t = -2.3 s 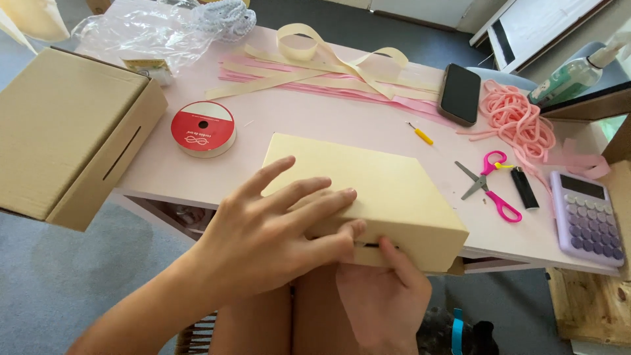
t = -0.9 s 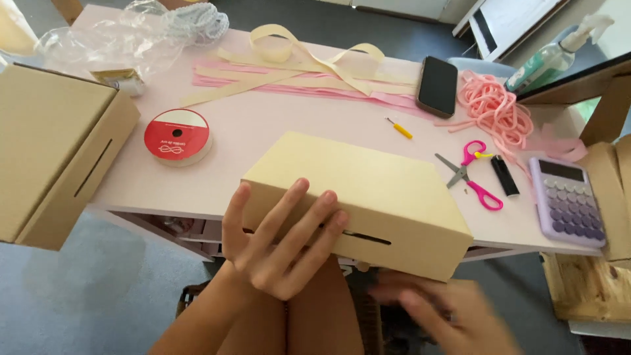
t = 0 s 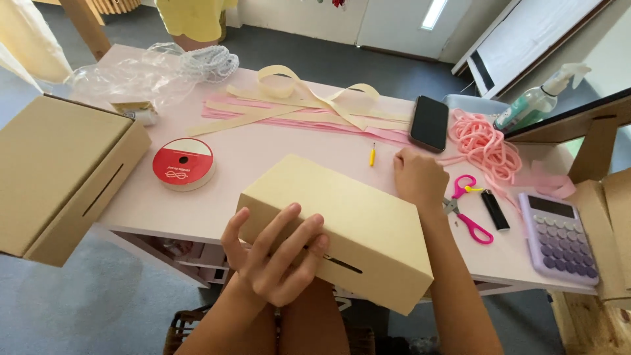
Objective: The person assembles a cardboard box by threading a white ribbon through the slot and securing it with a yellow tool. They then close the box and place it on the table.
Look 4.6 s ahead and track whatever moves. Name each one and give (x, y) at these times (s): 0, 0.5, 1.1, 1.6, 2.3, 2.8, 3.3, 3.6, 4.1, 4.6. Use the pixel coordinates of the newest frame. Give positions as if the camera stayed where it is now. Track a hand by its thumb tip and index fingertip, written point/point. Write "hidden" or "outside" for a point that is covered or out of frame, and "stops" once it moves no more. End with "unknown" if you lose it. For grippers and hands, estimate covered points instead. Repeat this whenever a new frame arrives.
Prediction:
cardboard box with ribbon handle: (337, 229) (331, 223) (337, 213) (338, 213) (340, 212) (338, 209) (337, 209) (339, 207) stops
yellow seam ripper: (373, 156) (375, 143) (359, 253) (344, 245) (366, 263) (362, 245) (341, 244) (345, 259) (352, 247) (357, 236)
left hand: (321, 232)/(314, 250) (316, 234)/(317, 241) (326, 223)/(331, 234) (320, 228)/(329, 234) (325, 228)/(334, 232) (324, 228)/(336, 231) (323, 231)/(335, 232) (306, 241)/(325, 229) (327, 252)/(324, 231) (340, 246)/(333, 213)
right hand: (398, 157)/(400, 163) (378, 149)/(377, 145) (390, 271)/(377, 259) (375, 265)/(363, 253) (381, 278)/(381, 267) (372, 253)/(361, 247) (366, 248)/(352, 248) (370, 259)/(351, 262) (353, 272)/(380, 258) (339, 241)/(343, 226)

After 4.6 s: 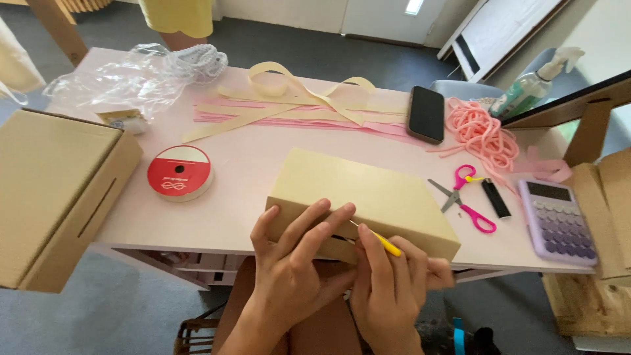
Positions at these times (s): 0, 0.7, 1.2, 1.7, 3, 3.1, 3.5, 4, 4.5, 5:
cardboard box with ribbon handle: (360, 209) (360, 199) (364, 204) (360, 205) (357, 204) (357, 204) (338, 206) (316, 204) (329, 199) (349, 207)
yellow seam ripper: (385, 242) (387, 268) (445, 202) (457, 203) stops
short cream ribbon piece: (355, 248) (356, 252) (365, 251) (359, 247) (356, 229) (356, 226) (330, 226) (277, 204) (323, 216) (351, 233)
left hand: (359, 249)/(351, 217) (346, 240)/(350, 217) (335, 259)/(281, 190) (299, 233)/(281, 206) (294, 216)/(280, 206) (289, 212)/(275, 223) (271, 213)/(259, 184) (242, 161)/(249, 157) (247, 188)/(252, 171) (261, 229)/(268, 191)
right hand: (358, 245)/(361, 229) (367, 268)/(371, 262) (446, 211)/(442, 202) (419, 266)/(450, 236) (428, 255)/(410, 270) (424, 257)/(409, 236) (391, 257)/(422, 211) (339, 291)/(421, 219) (388, 257)/(423, 212) (418, 254)/(428, 211)

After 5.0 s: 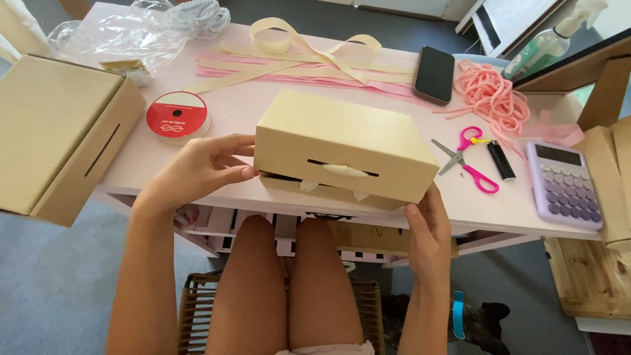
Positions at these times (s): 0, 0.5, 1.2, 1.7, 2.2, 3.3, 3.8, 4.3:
cardboard box with ribbon handle: (343, 148) (337, 156) (324, 147) (327, 133) (333, 126) (343, 130) (358, 104) (375, 105)
short cream ribbon piece: (343, 172) (340, 181) (327, 177) (319, 158) (328, 161) (332, 158) (356, 168) (350, 185)
left hand: (257, 172)/(265, 138) (262, 186)/(262, 131) (274, 164)/(279, 107) (282, 154)/(260, 73) (287, 164)/(271, 82) (297, 171)/(296, 192) (342, 189)/(325, 189) (335, 203)/(320, 197)
right hand: (411, 202)/(425, 162) (397, 200)/(430, 151) (336, 190)/(343, 157) (329, 142)/(341, 122) (338, 149)/(341, 81) (346, 145)/(384, 104) (337, 49)/(387, 30) outside/(420, 29)

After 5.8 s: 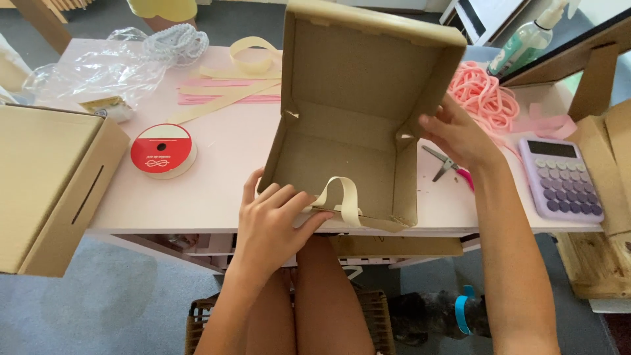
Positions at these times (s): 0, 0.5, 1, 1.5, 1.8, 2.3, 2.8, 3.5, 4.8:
cardboard box with ribbon handle: (353, 128) (347, 156) (349, 160) (345, 155) (333, 163) (336, 165) (328, 167) (322, 165) (316, 154)
short cream ribbon piece: (341, 191) (342, 188) (343, 191) (353, 199) (345, 198) (341, 209) (327, 213) (327, 217) (310, 207)
left hand: (327, 212)/(310, 205) (330, 210)/(311, 199) (330, 194)/(324, 196) (334, 174)/(338, 191) (343, 188)/(345, 167) (334, 186)/(331, 187) (316, 189)/(311, 164) (311, 191)/(306, 167) (299, 181)/(306, 185)
right hand: (423, 120)/(422, 82) (408, 173)/(416, 115) (397, 204)/(427, 178) (367, 180)/(385, 130) (359, 185)/(385, 132) (354, 196)/(381, 149) (345, 207)/(369, 164) (343, 208)/(366, 167) (337, 207)/(357, 174)

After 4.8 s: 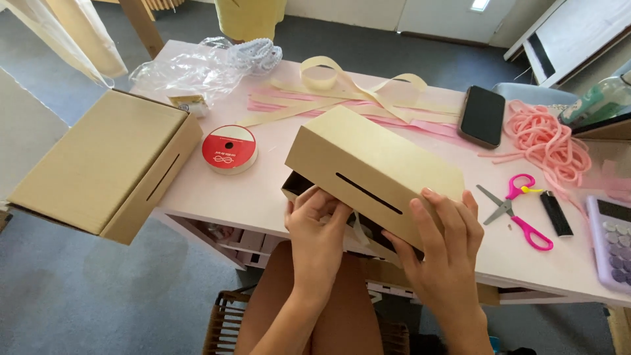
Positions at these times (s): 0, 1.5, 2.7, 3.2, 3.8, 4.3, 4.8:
cardboard box with ribbon handle: (373, 177) (364, 190) (392, 178) (391, 177) (397, 180) (401, 182) (403, 183)
yellow seam ripper: hidden hidden (408, 219) (409, 220) (418, 226) stops
short cream ribbon piece: (358, 227) (365, 241) (394, 237) (393, 237) (396, 240) (396, 243) (398, 245)
left hand: (352, 200)/(357, 205) (345, 213)/(349, 198) (371, 208)/(369, 193) (369, 208)/(364, 189) (373, 210)/(370, 194) (376, 211)/(375, 197) (380, 213)/(379, 195)
right hand: (385, 232)/(413, 204) (390, 243)/(430, 210) (419, 231)/(415, 220) (418, 229)/(418, 223) (428, 238)/(425, 232) (430, 241)/(426, 237) (432, 237)/(429, 231)

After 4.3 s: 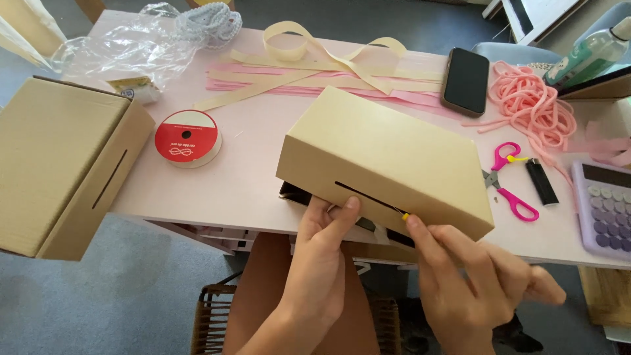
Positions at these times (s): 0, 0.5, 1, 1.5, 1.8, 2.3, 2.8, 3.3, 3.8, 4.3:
cardboard box with ribbon handle: (383, 165) (385, 165) (387, 165) (385, 163) (382, 160) (364, 153) (364, 155) (355, 148) (352, 149) (347, 148)
yellow seam ripper: (405, 216) (403, 215) (406, 215) (396, 210) (394, 211) (384, 199) (371, 200) (364, 192) (365, 196) (363, 199)
short cream ribbon piece: (381, 233) (383, 235) (384, 233) (382, 232) (381, 231) (369, 219) (371, 221) (363, 212) (352, 186) (347, 186)
left hand: (356, 200)/(355, 183) (360, 202)/(359, 180) (361, 201)/(365, 180) (360, 200)/(363, 175) (357, 196)/(363, 174) (335, 182)/(347, 164) (336, 186)/(348, 167) (334, 180)/(342, 162) (332, 181)/(344, 176) (330, 168)/(320, 159)
right hand: (417, 230)/(413, 225) (419, 223)/(415, 217) (417, 225)/(417, 219) (410, 213)/(411, 217) (405, 213)/(406, 221) (396, 196)/(400, 197) (389, 195)/(382, 195) (384, 187)/(376, 194) (381, 196)/(380, 196) (371, 195)/(370, 190)

